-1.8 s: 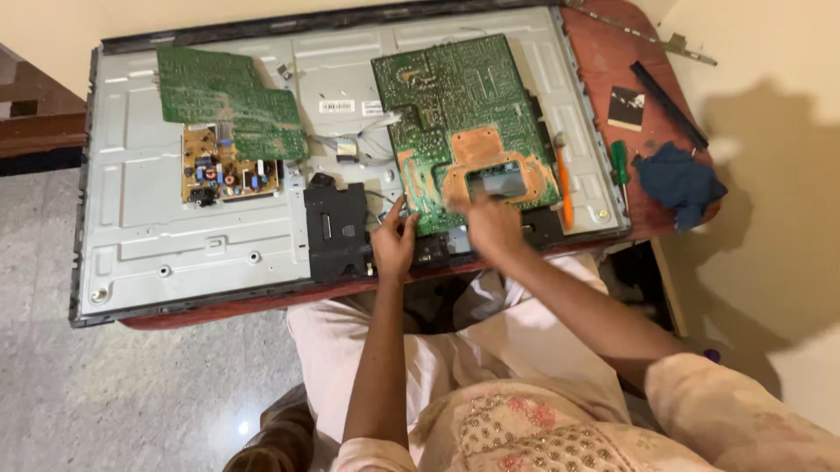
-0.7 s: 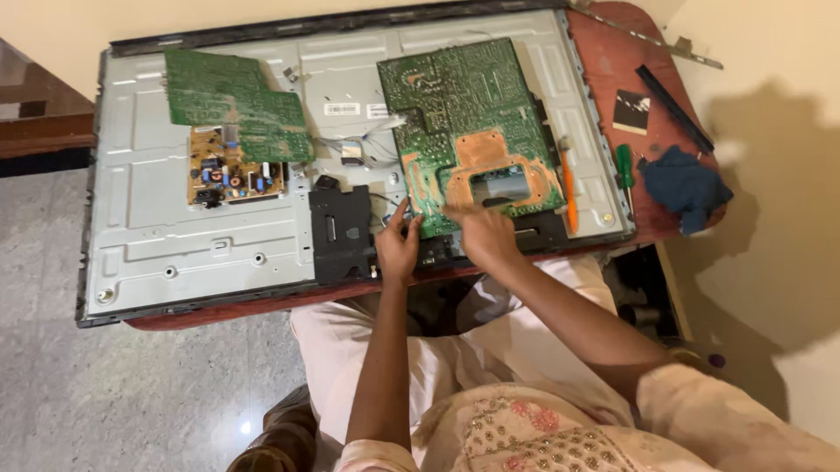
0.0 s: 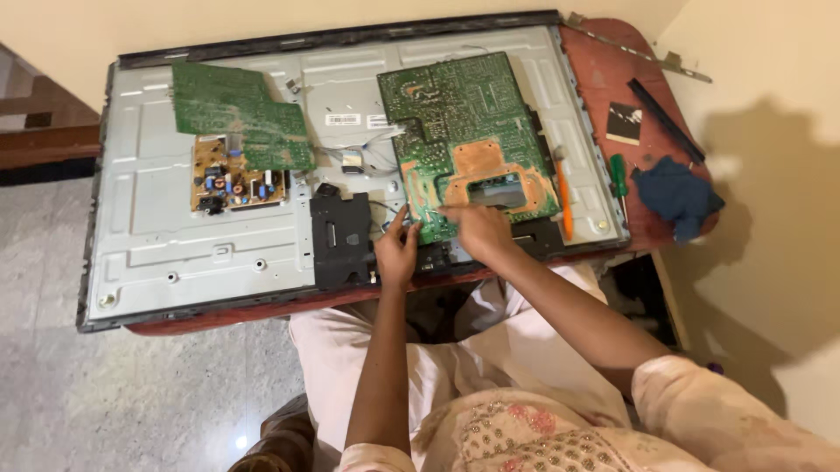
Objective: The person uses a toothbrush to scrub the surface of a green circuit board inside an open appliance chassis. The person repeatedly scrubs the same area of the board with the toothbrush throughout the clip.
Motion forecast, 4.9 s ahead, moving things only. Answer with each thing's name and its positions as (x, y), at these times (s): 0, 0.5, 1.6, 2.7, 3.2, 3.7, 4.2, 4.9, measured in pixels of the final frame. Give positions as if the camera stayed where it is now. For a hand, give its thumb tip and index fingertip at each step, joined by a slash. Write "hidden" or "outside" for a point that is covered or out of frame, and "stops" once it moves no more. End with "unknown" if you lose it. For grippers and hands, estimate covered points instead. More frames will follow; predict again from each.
right hand: (464, 220)/(438, 207) (457, 213)/(433, 208) (440, 211)/(421, 203) (448, 212)/(428, 203) (451, 212)/(423, 199) (435, 205)/(414, 190) (447, 210)/(421, 195) (444, 204)/(421, 190)

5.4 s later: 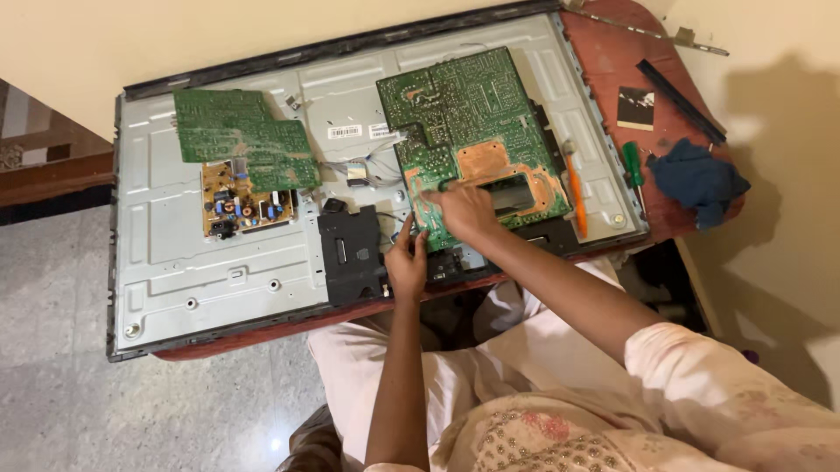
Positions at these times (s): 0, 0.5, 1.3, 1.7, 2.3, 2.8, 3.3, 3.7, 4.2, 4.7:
right hand: (449, 204)/(424, 197) (447, 209)/(418, 198) (457, 193)/(440, 188) (460, 191)/(443, 179) (457, 199)/(439, 193) (459, 206)/(445, 199) (452, 202)/(430, 193) (459, 200)/(438, 190) (458, 199)/(436, 193) (451, 197)/(448, 186)

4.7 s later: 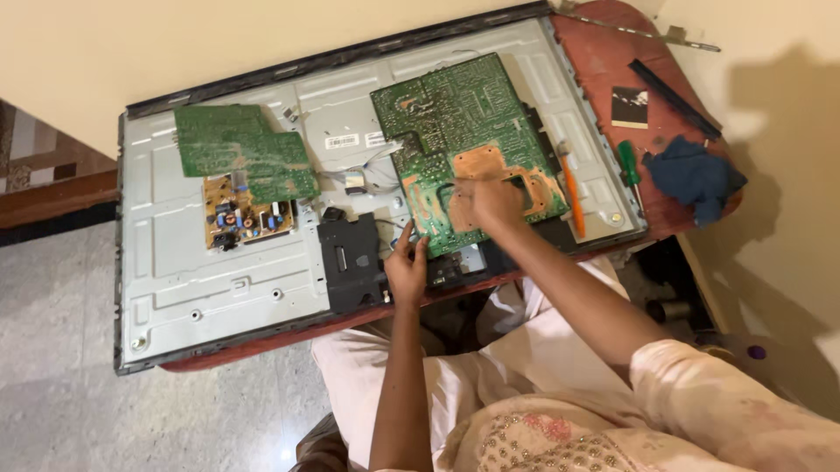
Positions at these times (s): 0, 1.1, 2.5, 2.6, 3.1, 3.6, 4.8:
right hand: (447, 201)/(443, 190) (451, 201)/(438, 196) (446, 201)/(437, 199) (438, 208)/(419, 200) (428, 224)/(410, 213) (453, 208)/(433, 196) (453, 205)/(430, 194)

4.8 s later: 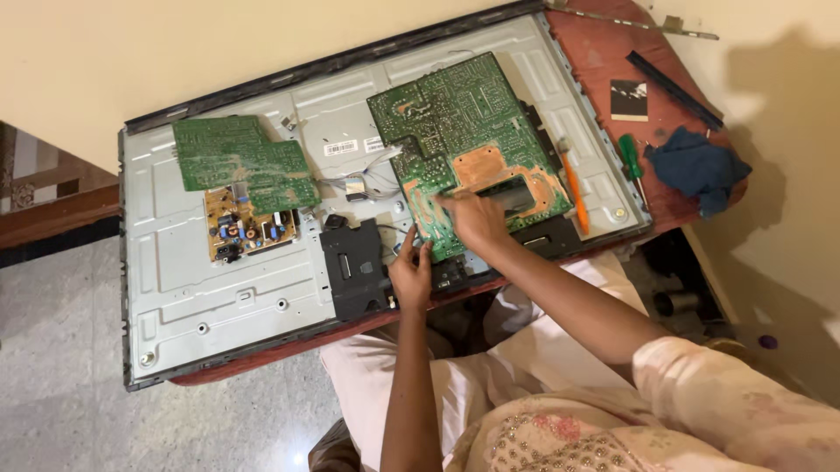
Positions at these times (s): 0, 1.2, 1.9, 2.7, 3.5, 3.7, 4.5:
right hand: (457, 205)/(434, 195) (457, 210)/(437, 204) (465, 214)/(440, 203) (457, 220)/(434, 207) (453, 221)/(432, 209) (456, 215)/(445, 203) (455, 213)/(435, 203)

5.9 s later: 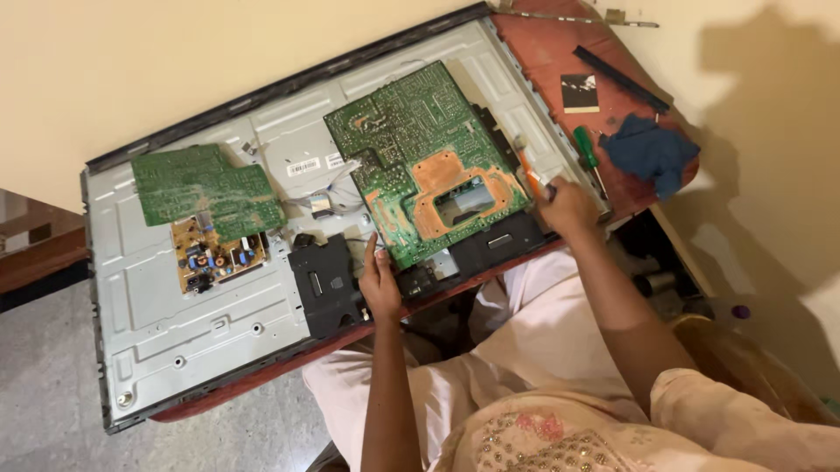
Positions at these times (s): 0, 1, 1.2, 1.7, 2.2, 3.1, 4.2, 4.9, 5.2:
orange toothbrush: (534, 181) (414, 230) (406, 229) (441, 231) (419, 284) (435, 249) (547, 187) stops
left hand: (382, 252)/(373, 235) (375, 254)/(352, 235) (378, 252)/(354, 238) (376, 254)/(356, 234) (369, 255)/(350, 234) (366, 258)/(352, 233) (400, 253)/(378, 239) stops
right hand: (542, 195)/(550, 191) (422, 244)/(410, 226) (428, 248)/(412, 228) (455, 259)/(443, 236) (444, 289)/(428, 273) (452, 274)/(451, 270) (428, 225)/(410, 224) (417, 222)/(402, 218) (415, 217)/(397, 214)

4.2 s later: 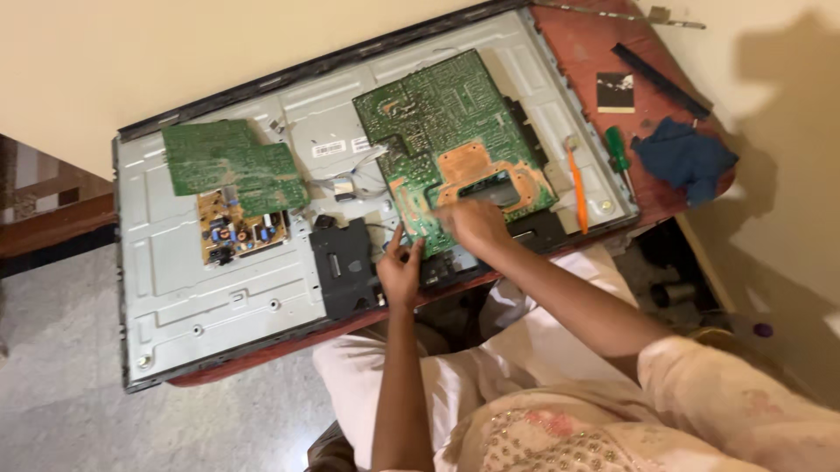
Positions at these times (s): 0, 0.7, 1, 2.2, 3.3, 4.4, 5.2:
right hand: (451, 215)/(433, 213) (440, 212)/(425, 207) (439, 207)/(421, 202) stops

